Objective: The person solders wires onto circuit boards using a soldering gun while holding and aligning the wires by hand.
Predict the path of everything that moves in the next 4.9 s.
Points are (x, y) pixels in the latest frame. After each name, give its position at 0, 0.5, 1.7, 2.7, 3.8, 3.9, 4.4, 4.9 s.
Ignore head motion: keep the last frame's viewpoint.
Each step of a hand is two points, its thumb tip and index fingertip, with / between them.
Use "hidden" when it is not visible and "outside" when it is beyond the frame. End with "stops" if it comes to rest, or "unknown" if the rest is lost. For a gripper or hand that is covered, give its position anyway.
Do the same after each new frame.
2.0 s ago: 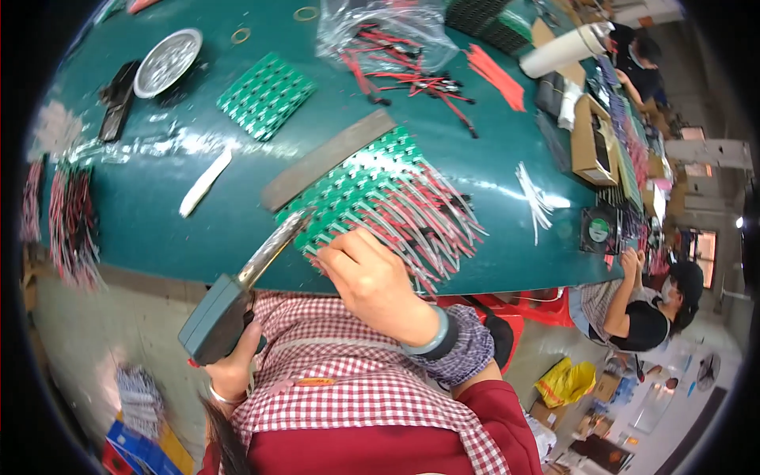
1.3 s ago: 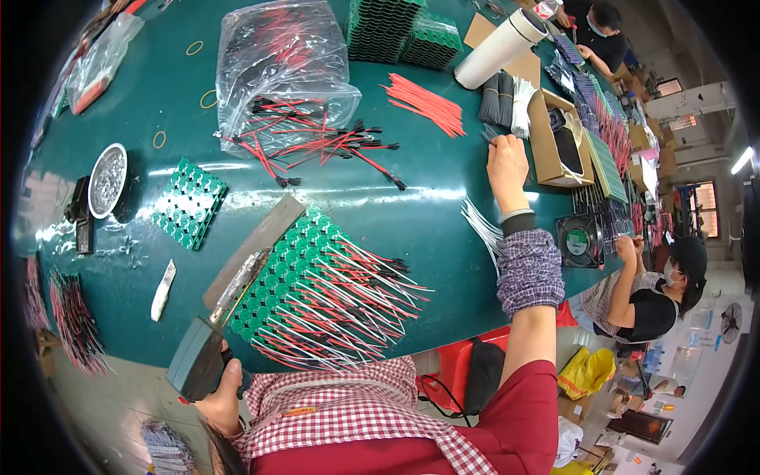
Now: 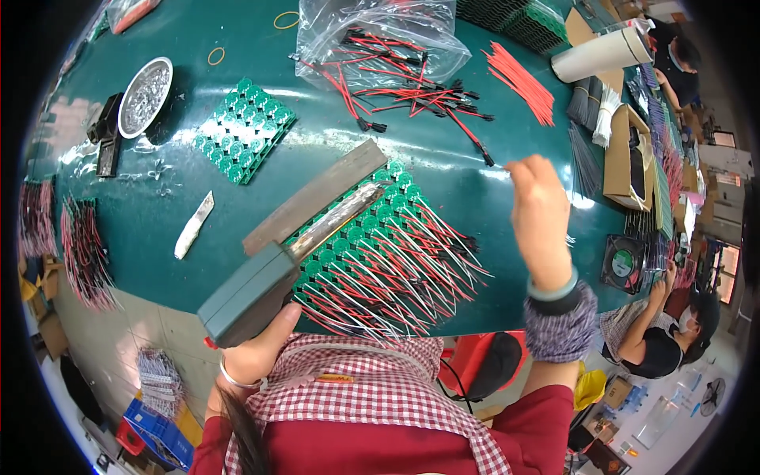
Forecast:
dark green soldering gun: (267, 279) (319, 260) (314, 265) (319, 276) (305, 287) (304, 288) (308, 288) (297, 291)
small bunch of gray wires: (532, 180) (470, 236) (467, 237) (455, 242) (444, 251) stops
left hand: (295, 314)/(273, 276) (326, 288)/(318, 267) (327, 294)/(319, 270) (322, 300)/(314, 283) (309, 308)/(301, 290) (309, 310)/(300, 291) (312, 310)/(302, 294) (306, 314)/(298, 297)
right hand: (525, 187)/(517, 176) (435, 227)/(430, 205) (434, 225)/(431, 205) (420, 238)/(415, 213) (411, 244)/(404, 222) stops

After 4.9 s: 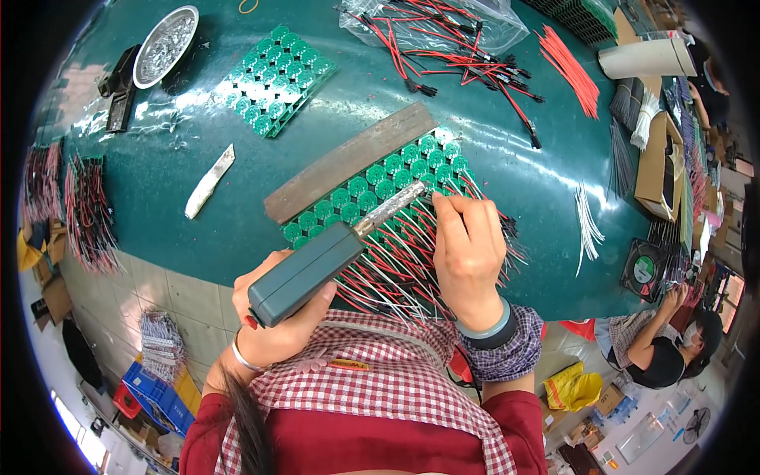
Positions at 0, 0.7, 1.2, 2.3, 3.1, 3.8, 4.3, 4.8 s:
dark green soldering gun: (321, 261) (316, 269) (303, 273) (302, 279) (292, 282) (290, 287) (292, 290) (279, 290)
small bunch of gray wires: (479, 232) (468, 239) (467, 239) (454, 247) (451, 246) (441, 258) stops
left hand: (329, 287)/(322, 268) (321, 295)/(313, 276) (315, 298)/(305, 278) (308, 303)/(301, 285) (302, 305)/(295, 287) (297, 312)/(292, 294) (298, 312)/(291, 296) (291, 312)/(285, 297)
right hand: (444, 219)/(442, 194) (433, 225)/(430, 206) (432, 219)/(428, 205) (419, 237)/(413, 212) (418, 229)/(409, 213) (408, 245)/(398, 224) unknown

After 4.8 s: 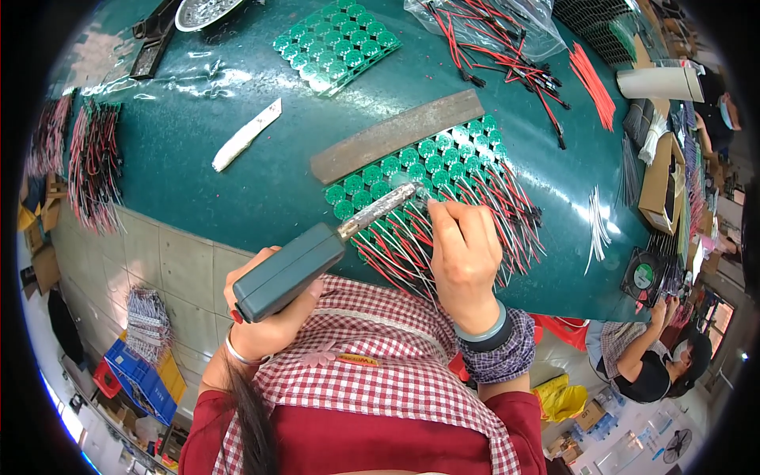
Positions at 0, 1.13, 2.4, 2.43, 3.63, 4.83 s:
dark green soldering gun: (305, 260) (286, 243) (281, 244) (269, 241) (252, 219) (309, 260)
small bunch of gray wires: (473, 237) (472, 236) (472, 236) (472, 235) (470, 244) (453, 246)
left hand: (315, 285)/(312, 267) (304, 285)/(296, 253) (306, 281)/(296, 256) (297, 277)/(285, 251) (263, 263)/(259, 224) (312, 290)/(310, 274)
right hand: (438, 217)/(434, 203) (440, 214)/(436, 200) (440, 214)/(436, 200) (440, 214)/(436, 200) (435, 222)/(435, 210) (425, 230)/(420, 211)

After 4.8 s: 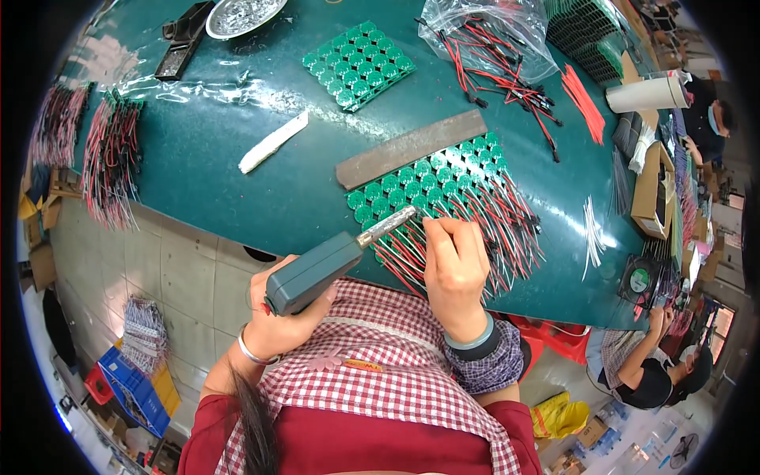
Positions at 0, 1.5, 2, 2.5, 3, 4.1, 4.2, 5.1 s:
dark green soldering gun: (327, 262) (326, 263) (321, 260) (296, 249) (291, 248) (305, 271) (308, 272) (301, 274)
small bunch of gray wires: (461, 251) (463, 252) (465, 249) (451, 255) (456, 252) (445, 258) stops
left hand: (329, 292)/(328, 276) (326, 289)/(325, 273) (326, 284)/(324, 271) (306, 282)/(300, 258) (309, 286)/(300, 259) (314, 302)/(308, 282) (315, 300)/(309, 283) (309, 300)/(304, 282)
right hand: (434, 238)/(432, 218) (435, 237)/(432, 218) (438, 234)/(436, 215) (427, 238)/(424, 220) (429, 230)/(429, 219) (419, 242)/(415, 225) stops

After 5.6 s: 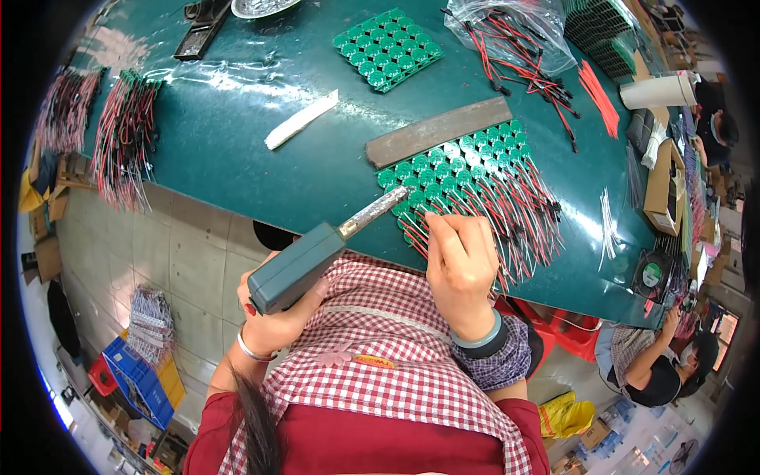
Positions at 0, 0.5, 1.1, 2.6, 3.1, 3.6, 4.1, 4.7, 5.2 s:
dark green soldering gun: (311, 256) (322, 262) (305, 268) (288, 277) (293, 246) (338, 202) (352, 164) (369, 164) (373, 185)
small bunch of gray wires: (464, 247) (461, 247) (461, 247) (446, 250) hidden hidden hidden hidden hidden
small bunch of red wires: hidden hidden hidden hidden hidden (595, 93) (590, 92) (624, 131) (618, 158)
left hand: (322, 286)/(315, 263) (327, 289)/(324, 271) (317, 295)/(312, 271) (306, 303)/(300, 282) (314, 282)/(300, 248) (355, 238)/(344, 205) (371, 205)/(358, 171) (390, 208)/(373, 176) (389, 226)/(380, 185)
right hand: (436, 231)/(435, 213) (434, 231)/(431, 215) (433, 230)/(432, 213) (423, 234)/(415, 218) (423, 238)/(420, 221) (589, 107)/(591, 95) (577, 90)/(578, 90) (606, 119)/(606, 120) (586, 144)/(585, 145)

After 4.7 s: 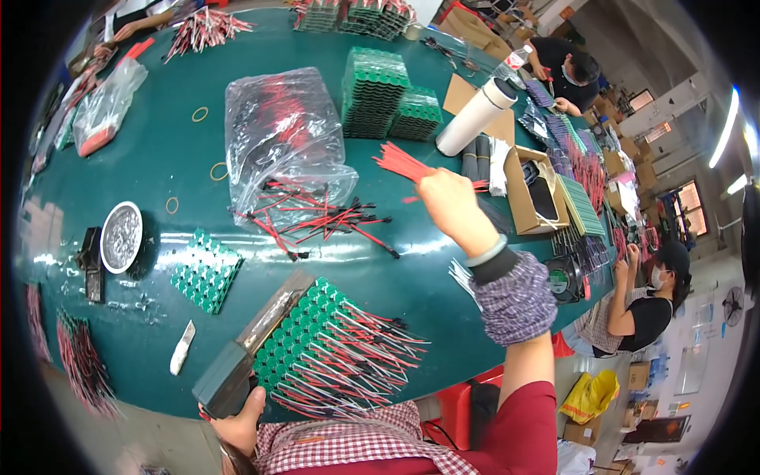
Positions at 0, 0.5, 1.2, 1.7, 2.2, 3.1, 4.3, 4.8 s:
dark green soldering gun: (234, 366) (243, 379) (261, 352) (283, 358) (293, 360) (280, 362) (257, 362) (271, 368)
small bunch of red wires: (449, 191) (455, 220) (414, 297) (391, 310) (391, 313) (395, 314) (390, 316) (383, 327)
left hand: (260, 391)/(242, 371) (266, 401)/(247, 377) (282, 383)/(267, 357) (299, 381)/(292, 372) (301, 380)/(295, 368) (296, 384)/(286, 374) (279, 386)/(264, 364) (288, 394)/(277, 378)
right hand: (426, 193)/(426, 194) (418, 228)/(417, 230) (382, 293)/(378, 288) (368, 309)/(361, 302) (364, 316)/(354, 306) (364, 322)/(352, 306) (360, 320)/(349, 308) (355, 328)/(346, 316)

